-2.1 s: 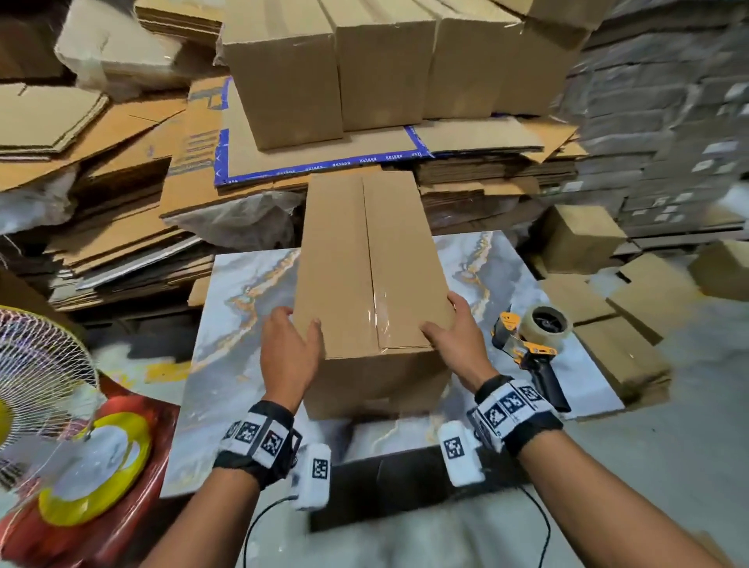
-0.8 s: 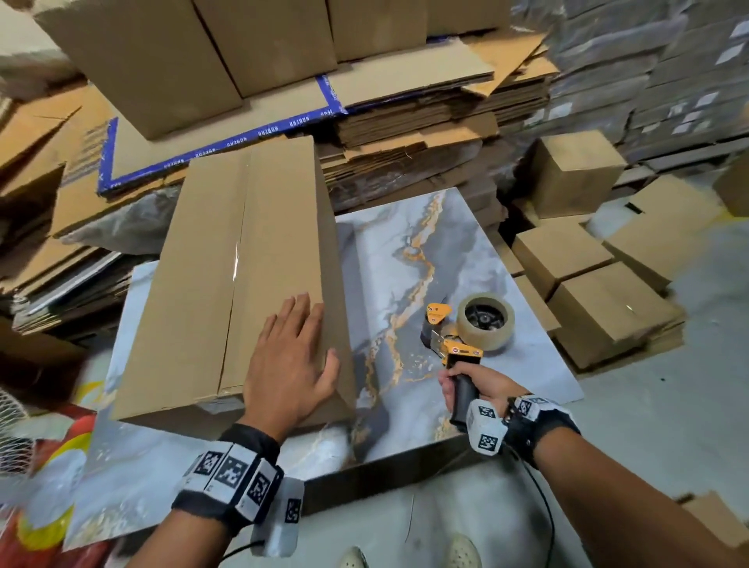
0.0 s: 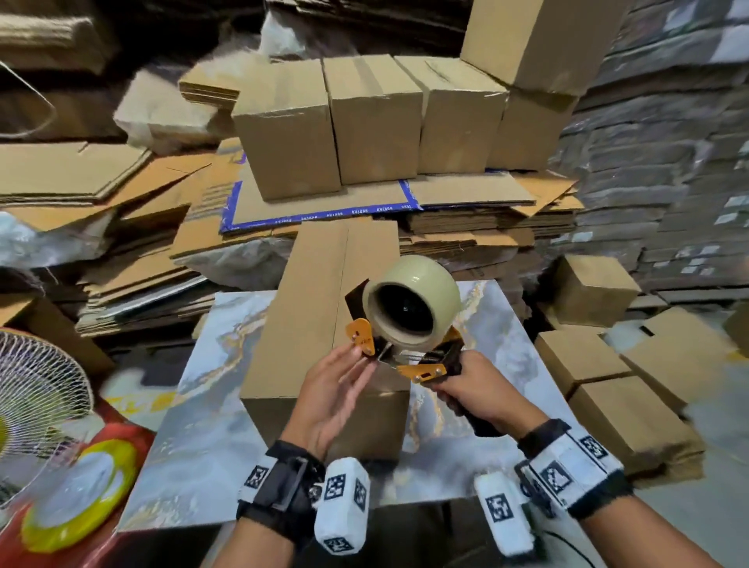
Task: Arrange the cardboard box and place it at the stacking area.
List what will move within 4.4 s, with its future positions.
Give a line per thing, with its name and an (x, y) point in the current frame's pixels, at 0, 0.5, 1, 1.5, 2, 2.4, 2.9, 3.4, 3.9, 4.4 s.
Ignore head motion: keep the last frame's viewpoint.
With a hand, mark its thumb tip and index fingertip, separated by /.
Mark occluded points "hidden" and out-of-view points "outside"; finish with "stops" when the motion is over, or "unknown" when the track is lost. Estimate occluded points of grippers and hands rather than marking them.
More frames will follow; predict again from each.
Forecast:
brown cardboard box: (328, 328) (328, 328) (328, 328) (328, 328) (328, 328) (328, 328) (328, 342) (339, 340) (350, 335) (359, 326)
orange tape dispenser with tape roll: (412, 330) (313, 352) (284, 359) (282, 363) (295, 358) (297, 358) (394, 357) (394, 358) (434, 352) (447, 357)
left hand: (360, 351)/(366, 342) (286, 384)/(288, 361) (211, 373)/(211, 375) (226, 388)/(220, 393) (237, 394)/(238, 396) (241, 391)/(260, 394) (252, 379)/(249, 404) (339, 417)/(330, 369) (361, 412)/(344, 353) (400, 415)/(394, 370)
right hand: (419, 378)/(433, 391) (355, 395)/(382, 399) (338, 385)/(352, 387) (317, 389)/(339, 389) (332, 391)/(342, 390) (337, 389)/(349, 385) (425, 384)/(445, 379) (450, 375)/(463, 374) (480, 380)/(495, 381) (490, 386)/(509, 383)

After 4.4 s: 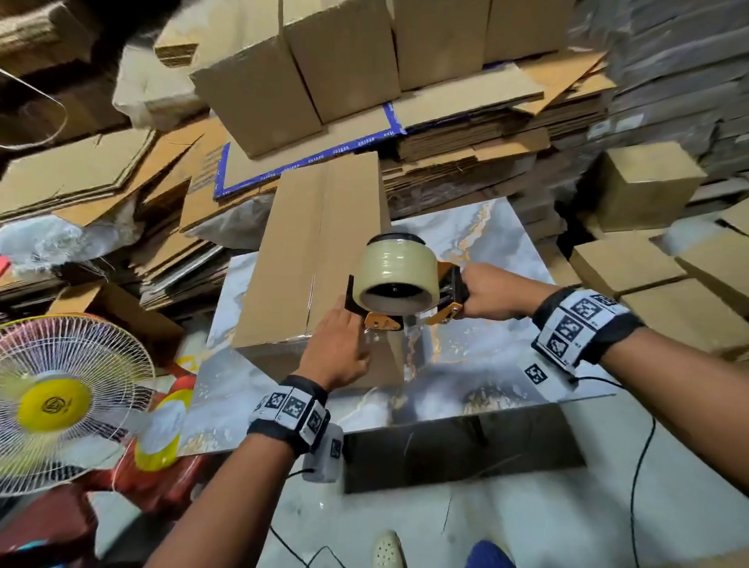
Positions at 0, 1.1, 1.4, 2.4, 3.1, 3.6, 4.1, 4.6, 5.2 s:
brown cardboard box: (322, 272) (328, 263) (330, 266) (323, 271) (326, 270) (326, 275) (330, 275) (334, 274) (345, 272)
orange tape dispenser with tape roll: (406, 290) (498, 329) (500, 329) (473, 327) stops
left hand: (370, 350)/(363, 309) (385, 337)/(354, 294) (400, 362)/(357, 299) (351, 297)/(348, 266) (340, 285)/(340, 259) (276, 296)/(263, 273) (283, 294)/(269, 270) (286, 292)/(272, 271) (318, 288)/(296, 266)
right hand: (450, 315)/(467, 310) (476, 360)/(480, 370) (490, 339)/(506, 349) (394, 289)/(401, 297) (396, 297)/(391, 309) (294, 313)/(311, 277) (316, 312)/(334, 278) (316, 312)/(338, 279) (353, 306)/(373, 278)

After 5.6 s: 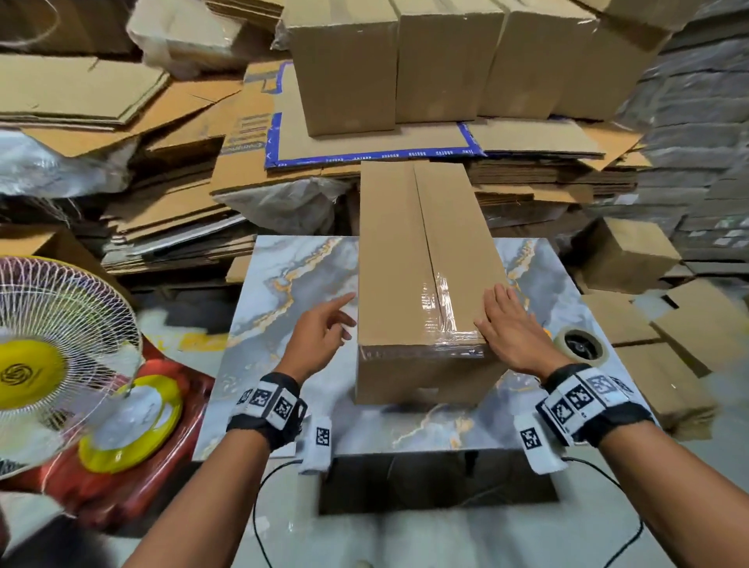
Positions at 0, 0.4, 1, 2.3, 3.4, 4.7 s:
brown cardboard box: (427, 283) (423, 287) (423, 284) (423, 282) (443, 279) (439, 275)
left hand: (333, 322)/(353, 293) (354, 351)/(357, 312) (371, 350)/(359, 303) (382, 377)/(398, 346) (475, 338)/(458, 295) (480, 351)/(458, 309)
right hand: (477, 318)/(488, 293) (477, 319)/(490, 293) (480, 318)/(492, 291) (463, 322)/(479, 290) (541, 340)/(516, 305) (502, 355)/(501, 321)

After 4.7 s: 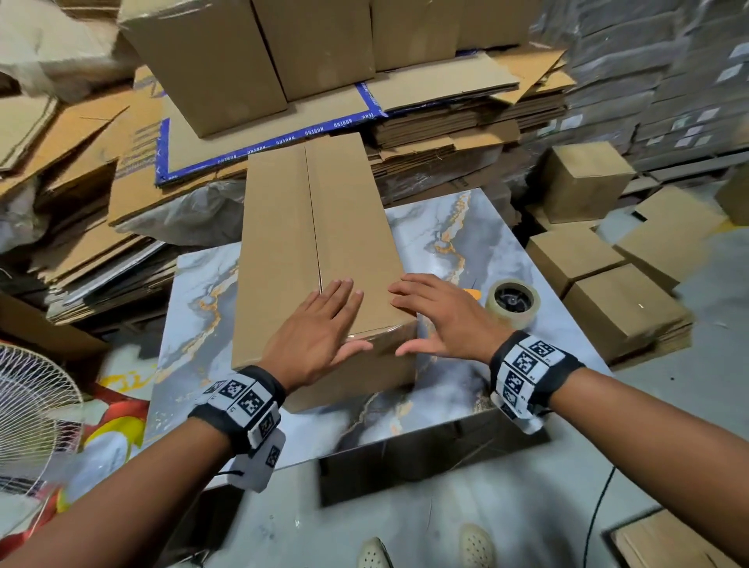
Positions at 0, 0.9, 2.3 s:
brown cardboard box: (318, 269) (315, 279) outside
left hand: (371, 342)/(354, 298) (266, 301)/(256, 305) outside
right hand: (394, 340)/(397, 302) (379, 270)/(394, 277) outside

